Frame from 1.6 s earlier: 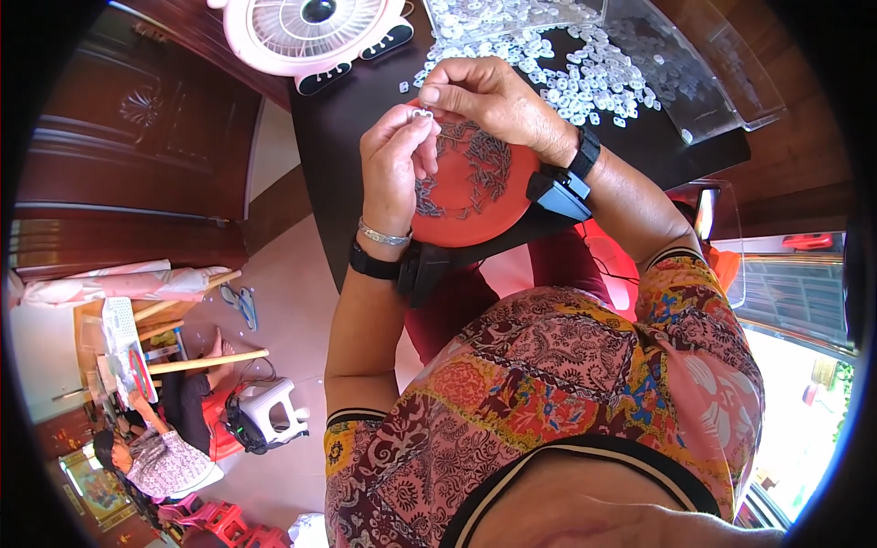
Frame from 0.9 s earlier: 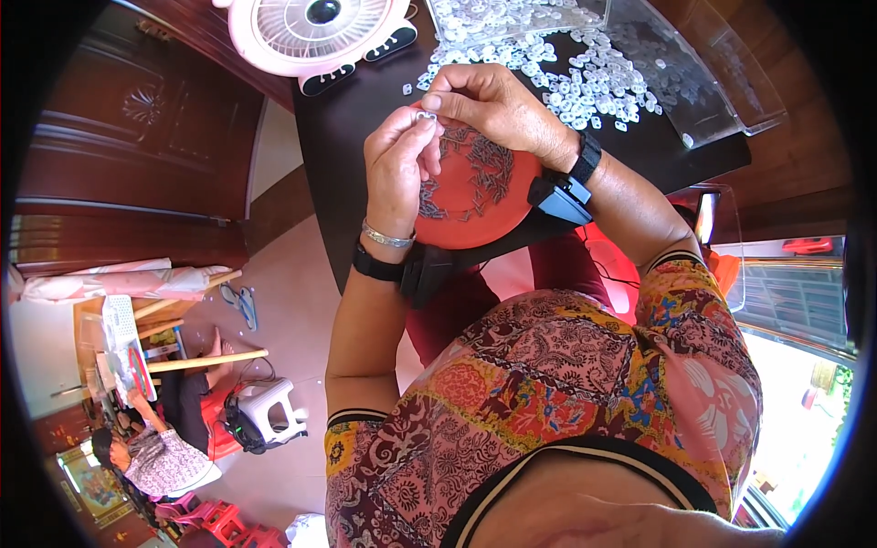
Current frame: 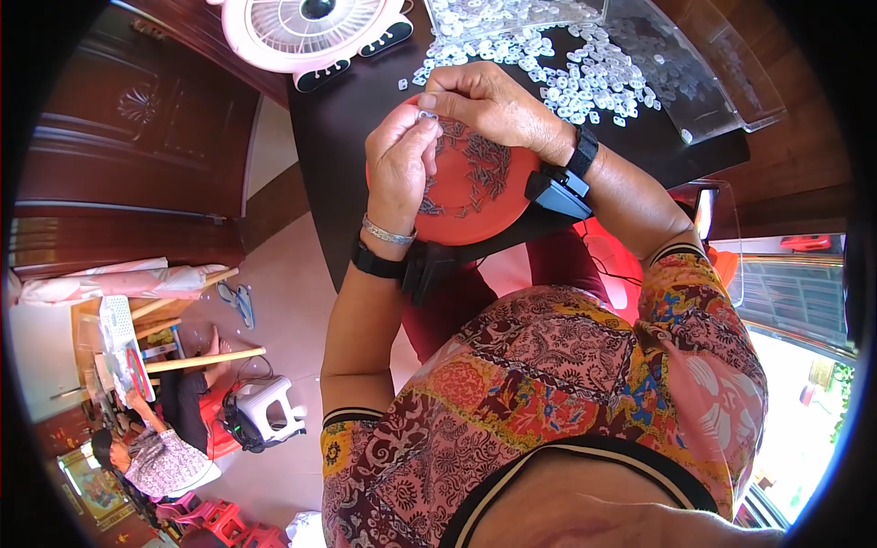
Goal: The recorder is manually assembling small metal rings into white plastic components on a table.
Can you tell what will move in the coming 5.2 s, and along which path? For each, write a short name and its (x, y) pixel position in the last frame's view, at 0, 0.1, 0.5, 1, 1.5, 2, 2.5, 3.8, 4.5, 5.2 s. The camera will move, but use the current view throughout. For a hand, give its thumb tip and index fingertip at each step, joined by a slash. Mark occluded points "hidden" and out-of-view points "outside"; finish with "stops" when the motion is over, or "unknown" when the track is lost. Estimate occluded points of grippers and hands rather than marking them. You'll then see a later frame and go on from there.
small white plastic piece: (428, 116) (427, 116) (418, 109) (394, 85) (380, 153) (410, 199) (455, 233) (456, 224) stops
small grey metal pin: (422, 104) (422, 104) (421, 103) hidden hidden hidden hidden (458, 215) stops
left hand: (429, 119)/(442, 120) (429, 120)/(441, 122) (420, 111)/(431, 127) (392, 92)/(404, 104) (379, 155)/(395, 171) (407, 200)/(419, 213) (450, 232)/(460, 239) stops
right hand: (423, 103)/(439, 114) (424, 105)/(442, 115) (428, 74)/(443, 86) outside/(493, 23) (542, 68)/(541, 60) (516, 60)/(517, 59) (566, 93)/(562, 83) (472, 197)/(457, 188) (473, 206)/(460, 199) (473, 212)/(460, 206)

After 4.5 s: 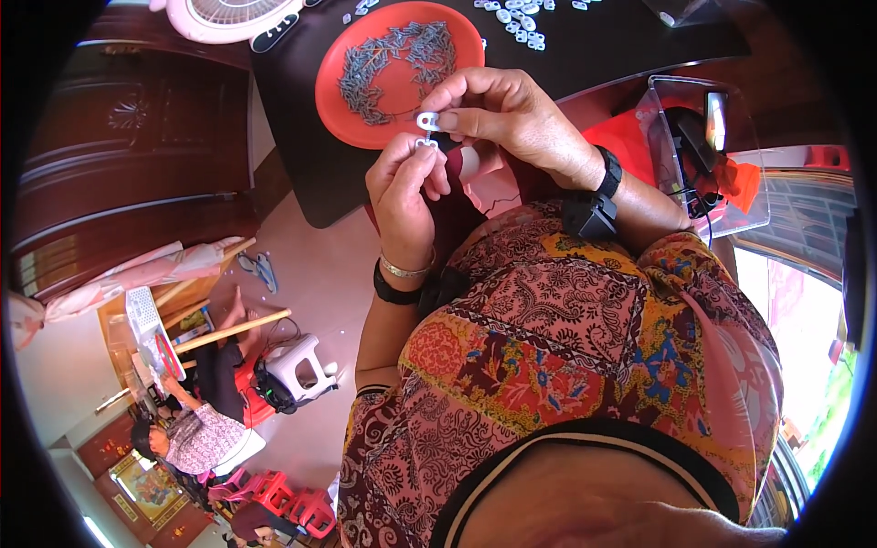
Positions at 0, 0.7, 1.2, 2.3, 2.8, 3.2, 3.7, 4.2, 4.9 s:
small white plastic piece: (425, 144) (431, 145) (427, 144) (436, 164) hidden hidden hidden hidden hidden
white plastic piece with hole: (429, 122) (432, 127) (427, 134) (434, 153) hidden hidden hidden hidden hidden
left hand: (424, 147)/(437, 164) (427, 150)/(442, 163) (428, 147)/(446, 155) (419, 145)/(445, 153) (416, 147)/(448, 160) (415, 153)/(451, 166) (412, 157)/(444, 166) (419, 157)/(449, 166) (435, 158)/(461, 165)
right hand: (444, 120)/(428, 114) (445, 127)/(431, 122) (441, 135)/(431, 132) (443, 156)/(429, 140) (443, 169)/(430, 140) (442, 170)/(437, 148) unknown

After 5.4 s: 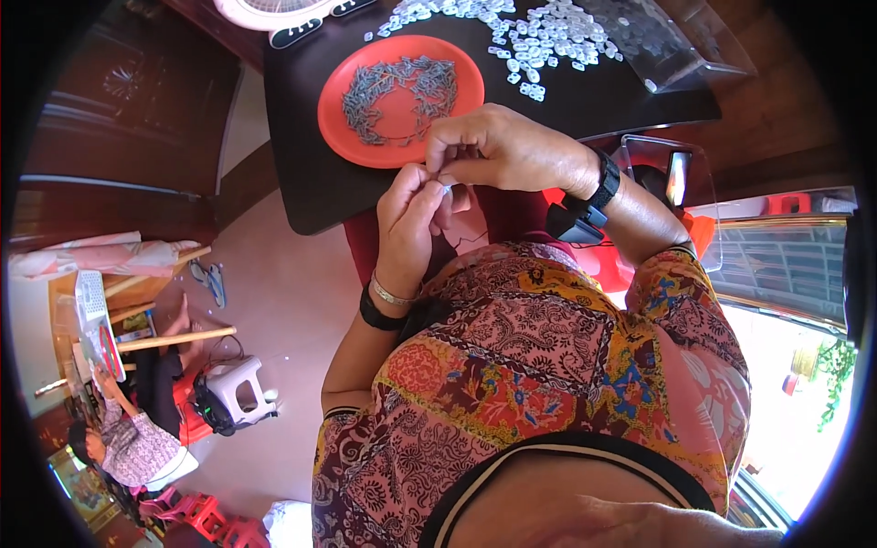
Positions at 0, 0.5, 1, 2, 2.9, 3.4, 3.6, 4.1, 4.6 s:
small white plastic piece: (445, 186) (438, 188) (415, 188) stops
left hand: (435, 183)/(446, 188) (430, 188)/(440, 193) (407, 190)/(418, 198) stops
right hand: (447, 176)/(445, 171) (419, 139)/(416, 128) (412, 134)/(405, 129) (423, 103)/(405, 100) (406, 167)/(410, 181) (408, 173)/(413, 184) (408, 172)/(413, 183) (407, 184)/(425, 189) (419, 173)/(424, 178)

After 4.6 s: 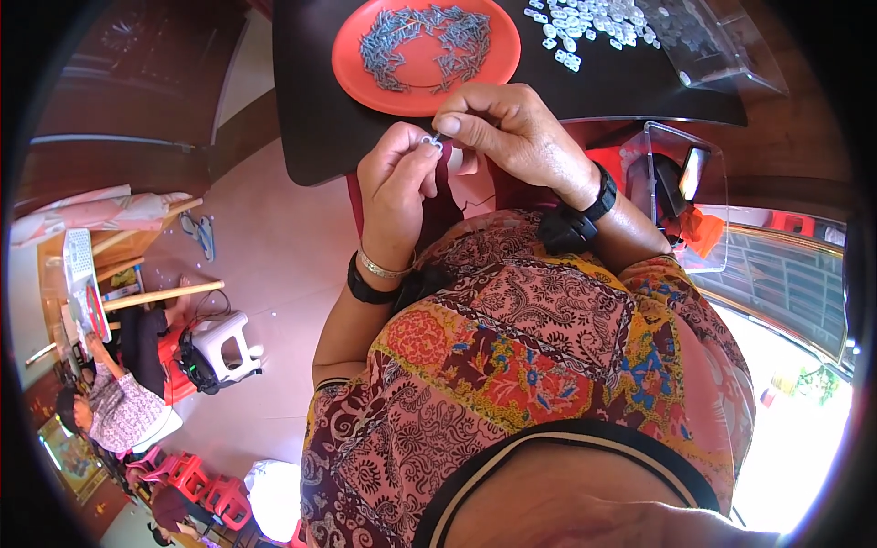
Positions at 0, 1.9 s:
right hand: (444, 127)/(446, 134) (574, 27)/(572, 19)

